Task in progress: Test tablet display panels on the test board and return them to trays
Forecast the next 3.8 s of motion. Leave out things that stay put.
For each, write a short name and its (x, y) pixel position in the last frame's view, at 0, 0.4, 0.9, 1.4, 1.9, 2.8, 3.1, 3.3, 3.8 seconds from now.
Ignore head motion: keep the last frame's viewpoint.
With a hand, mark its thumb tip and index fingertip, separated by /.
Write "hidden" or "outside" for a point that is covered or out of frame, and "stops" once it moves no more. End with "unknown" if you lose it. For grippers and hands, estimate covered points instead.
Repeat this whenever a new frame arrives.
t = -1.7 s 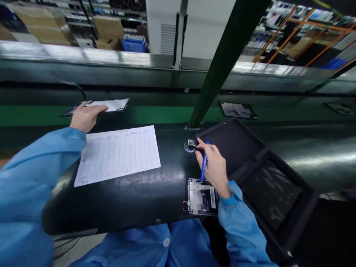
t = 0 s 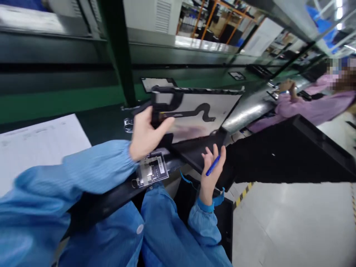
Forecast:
tablet display panel with flex cable: (195, 115) (91, 164) (87, 167) (90, 166) (90, 165) (94, 165) stops
blue pen: (213, 165) (146, 138) (116, 177) (115, 185) (110, 158) (101, 158) (144, 159) stops
left hand: (174, 121)/(172, 113) (28, 193)/(50, 178) (61, 190)/(55, 174) (60, 185)/(66, 174) (61, 189)/(69, 173) (90, 175)/(95, 170) (119, 168)/(123, 166) (124, 168)/(129, 167) (126, 168)/(129, 168)
right hand: (207, 155)/(219, 145) (118, 137)/(126, 121) (95, 169)/(103, 170) (91, 184)/(104, 189) (91, 156)/(95, 156) (84, 172)/(96, 165) (135, 155)/(133, 152) (136, 159)/(133, 156) (135, 160)/(133, 156)

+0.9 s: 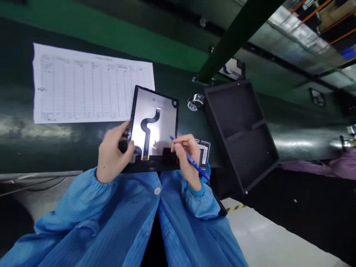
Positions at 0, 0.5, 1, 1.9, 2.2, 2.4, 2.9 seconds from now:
blue pen: (190, 159) (173, 159) (187, 136) (203, 141) (204, 150) stops
left hand: (133, 139)/(130, 122) (131, 134)/(137, 126) (131, 137)/(139, 127) (179, 148)/(179, 143) (181, 146)/(182, 145) stops
right hand: (176, 141)/(176, 143) (153, 146)/(162, 156) (170, 125)/(171, 126) (184, 145)/(192, 143) (198, 141)/(195, 137) (195, 144)/(192, 140) (194, 145)/(192, 140)

